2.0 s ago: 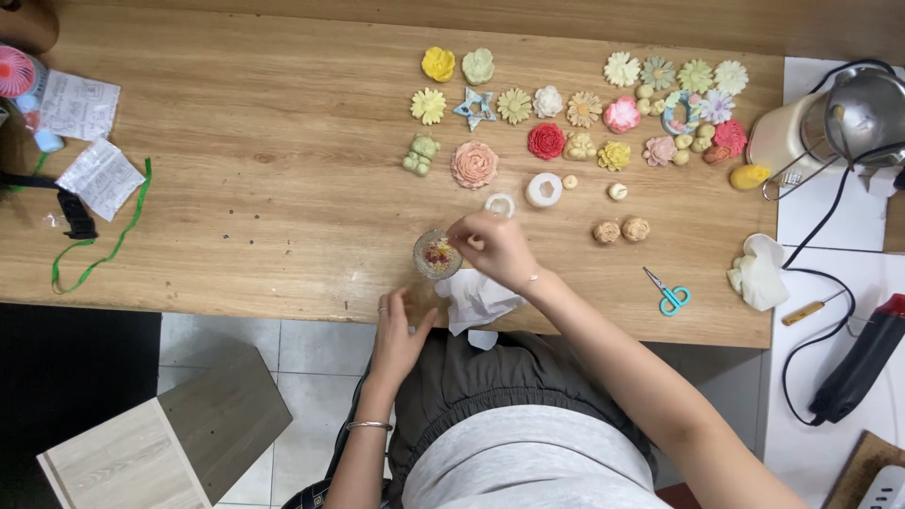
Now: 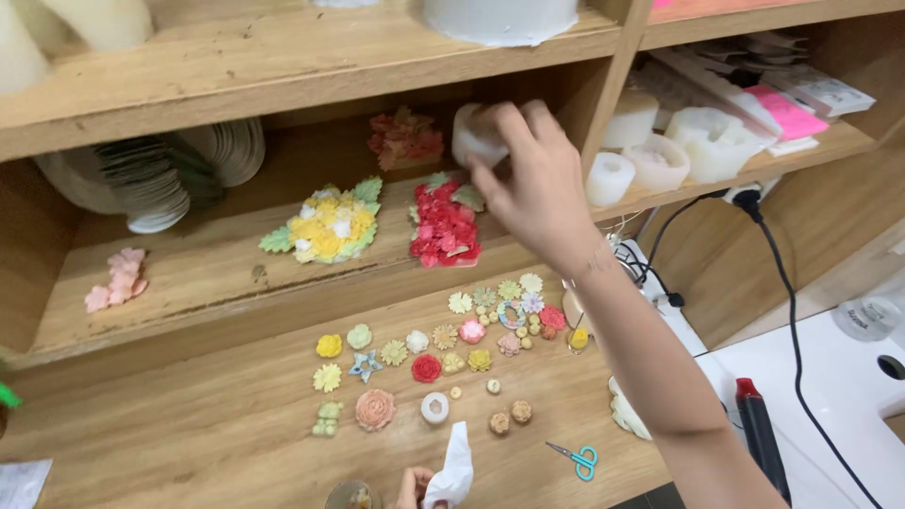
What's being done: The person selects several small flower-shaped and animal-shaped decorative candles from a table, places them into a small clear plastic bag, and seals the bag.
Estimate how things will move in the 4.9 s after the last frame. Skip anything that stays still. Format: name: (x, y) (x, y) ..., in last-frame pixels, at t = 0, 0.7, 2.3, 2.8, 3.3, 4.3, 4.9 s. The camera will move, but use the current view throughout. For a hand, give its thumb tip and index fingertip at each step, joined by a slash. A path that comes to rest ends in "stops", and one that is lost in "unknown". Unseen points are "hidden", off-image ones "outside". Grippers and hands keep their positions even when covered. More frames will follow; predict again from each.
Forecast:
translucent white cylindrical mold: (478, 137) hidden (459, 148) (459, 148) (459, 148) hidden hidden
white cylindrical mold: (434, 409) (434, 409) (467, 104) (440, 107) (440, 107) hidden hidden
white tissue: (452, 469) outside hidden (413, 506) (423, 508) outside outside
pink daisy candle: hidden (505, 201) (505, 201) (505, 201) (495, 197) (469, 382) (410, 402)
left hand: (441, 493)/(433, 470) outside unknown
right hand: (482, 168)/(491, 125) (426, 406)/(427, 392) (451, 76)/(445, 35) (478, 153)/(472, 130) (492, 260)/(506, 205) (481, 385)/(477, 379) (428, 413)/(418, 405)

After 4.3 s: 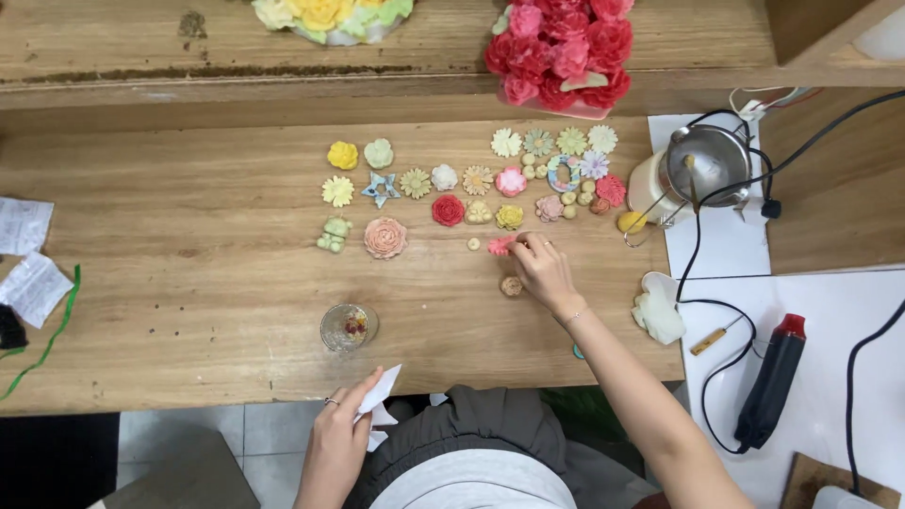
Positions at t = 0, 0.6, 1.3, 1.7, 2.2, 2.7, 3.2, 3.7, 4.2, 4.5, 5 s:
white tissue: (378, 394) (365, 416) (375, 372) (401, 397) (462, 349) (436, 284) (417, 348) (462, 298) (438, 377) (537, 301) (548, 290)
clear glass cup with scraps: (348, 328) (348, 328) (348, 328) (348, 328) (348, 328) (359, 380) (415, 412) (420, 410) (424, 414) (428, 411) (457, 382)
pink daisy candle: (501, 246) (428, 244) (438, 243) stops
left hand: (368, 410)/(380, 369) (372, 431)/(357, 393) (376, 394)/(338, 351) (392, 422)/(371, 380) (381, 383)/(318, 344) (393, 392)/(354, 363) (436, 428)/(403, 406) (442, 429)/(410, 404) (443, 435)/(413, 405) (452, 429)/(419, 394) (475, 405)/(446, 362)
right hand: (513, 254)/(511, 247) (445, 261)/(436, 250) (390, 357)/(382, 331) (417, 392)/(408, 365) (460, 348)/(467, 330) (441, 292)/(434, 282) (431, 355)/(419, 347) (466, 315)/(455, 303) (447, 385)/(439, 376) (534, 308)/(534, 297) (537, 292)/(550, 261)

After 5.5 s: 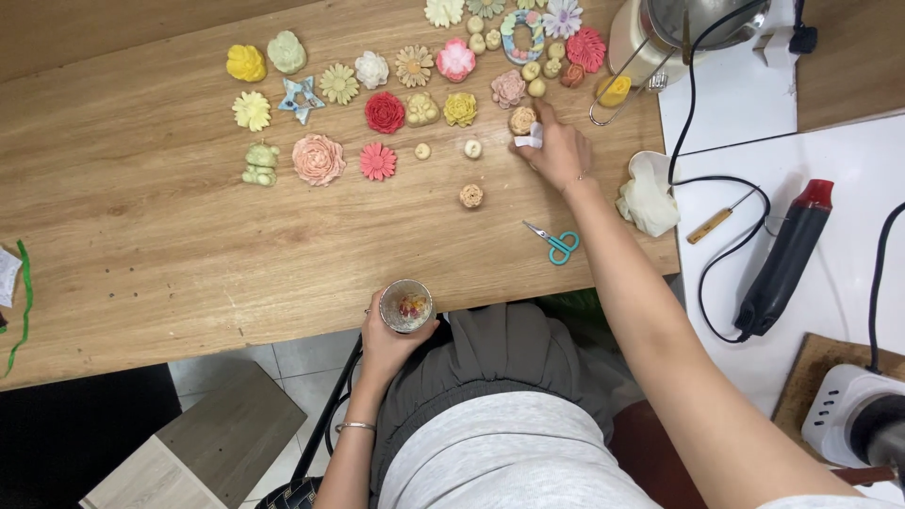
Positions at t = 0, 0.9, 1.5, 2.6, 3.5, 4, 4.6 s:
white tissue: (529, 137) (554, 147) (528, 151) (446, 340) (439, 304) (544, 185) (500, 220)
clear glass cup with scraps: (406, 305) (412, 291) (401, 314) (470, 327) (443, 335) (438, 275) (393, 235)
round tan mooncake candle: (471, 195) (564, 120) (569, 113) stops
left hand: (437, 324)/(402, 291) (438, 315)/(407, 271) (428, 337)/(396, 293) (474, 359)/(468, 331) (463, 358)/(440, 315) (462, 292)/(421, 252) (425, 248)/(363, 210)
right hand: (516, 147)/(532, 106) (547, 131)/(572, 111) (531, 168)/(539, 155) (481, 352)/(444, 334) (473, 298)/(451, 293) (558, 179)/(558, 160) (515, 196)/(512, 201)

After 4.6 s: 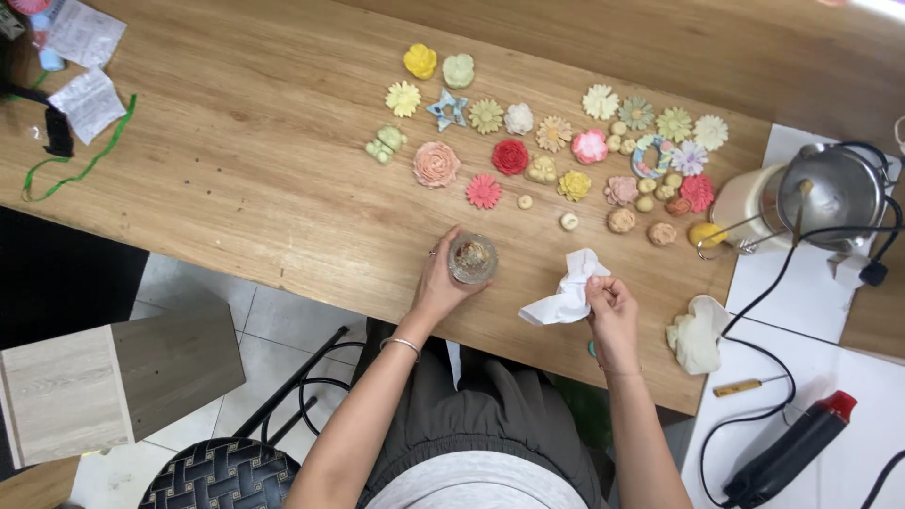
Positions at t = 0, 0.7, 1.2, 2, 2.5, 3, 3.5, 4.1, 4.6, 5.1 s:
white tissue: (568, 293) (281, 263) (258, 241) (299, 249) (190, 170) (94, 194) (138, 85) outside (23, 142) (49, 150)
left hand: (490, 283)/(456, 225) (297, 275)/(307, 273) (243, 263)/(255, 256) (271, 302)/(279, 280) (149, 208)/(160, 176) (99, 215)/(106, 213) outside outside/(29, 86) (48, 151)/(59, 142) (57, 163)/(74, 151)
right hand: (593, 279)/(587, 282) (324, 262)/(318, 277) (332, 259)/(319, 258) (356, 266)/(343, 262) (271, 197)/(270, 193) (176, 192)/(170, 209) (186, 127)/(197, 129) (46, 107)/(44, 124) (92, 177)/(101, 178) (122, 174)/(117, 173)

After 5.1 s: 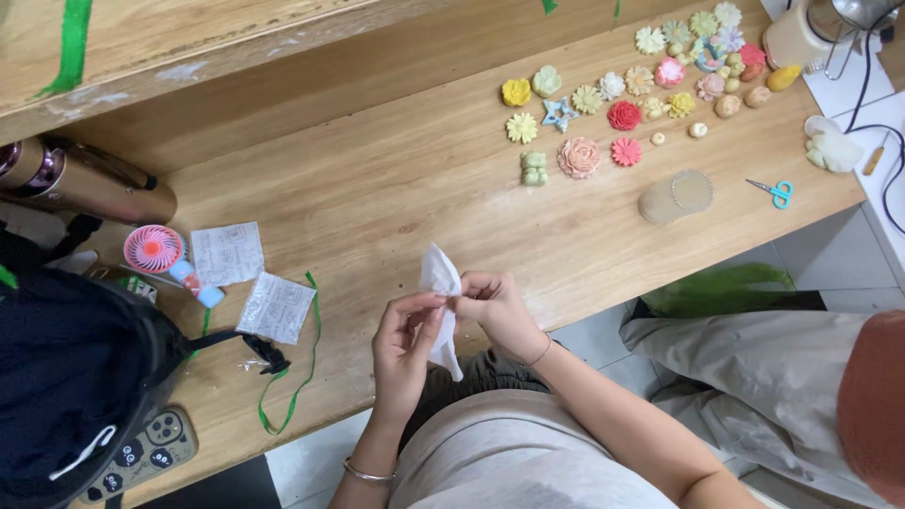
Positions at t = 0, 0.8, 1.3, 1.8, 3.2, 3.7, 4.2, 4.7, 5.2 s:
white tissue: (443, 304) (187, 285) (200, 276) (210, 278) stops
small clear printed plastic bag: (276, 308) (276, 308) (276, 308) (423, 317) (523, 295) (503, 307) (406, 314) (423, 294) (486, 288)
left hand: (441, 316)/(436, 300) (225, 305)/(219, 295) (268, 305)/(251, 293) (422, 321)/(407, 308) (526, 298)/(517, 276) (495, 319)/(493, 294) (398, 329)/(378, 307) (386, 297)/(381, 285) (506, 336)/(486, 243)
right hand: (453, 302)/(450, 304) (422, 298)/(419, 305) (437, 314)/(431, 308) (421, 321)/(430, 270) (552, 281)/(560, 274) (540, 305)/(536, 301) (463, 288)/(457, 290) (473, 264)/(441, 271) (510, 270)/(480, 264)

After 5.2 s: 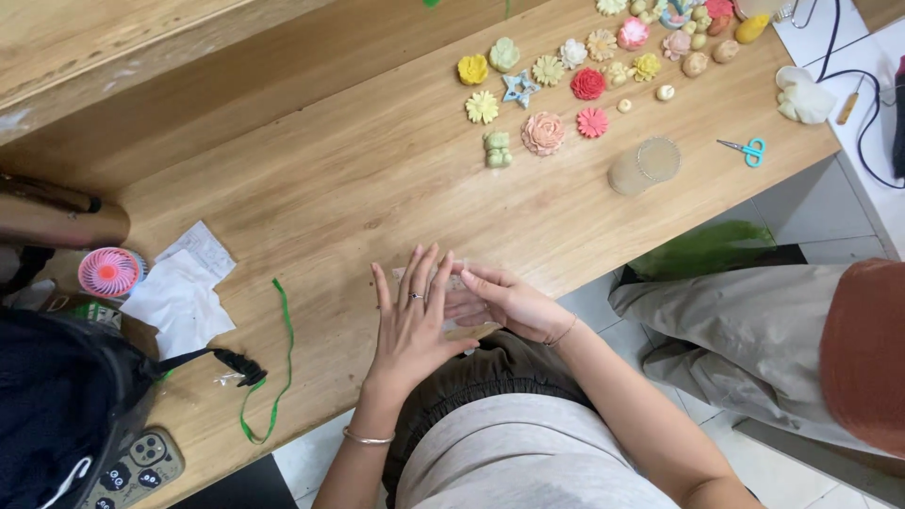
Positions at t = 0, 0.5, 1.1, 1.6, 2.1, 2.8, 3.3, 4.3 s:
small clear printed plastic bag: (450, 293) (448, 292) (445, 340) (460, 307) (460, 303) (435, 321) (431, 320) (437, 307)
green bear candle: (496, 150) (496, 150) (494, 147) (546, 145) (540, 169) (513, 189) (495, 227) (510, 214)
left hand: (474, 339)/(440, 251) (468, 314)/(430, 248) (474, 346)/(420, 301) (483, 321)/(444, 267) (478, 324)/(451, 263) (450, 343)/(420, 283) (443, 344)/(415, 285) (449, 330)/(426, 273)
right hand: (470, 274)/(442, 268) (518, 193)/(521, 185) (481, 164)/(506, 151) (548, 179)/(549, 134) (580, 164)/(546, 146) (547, 187)/(509, 166) (527, 219)/(480, 195) (517, 220)/(510, 198)

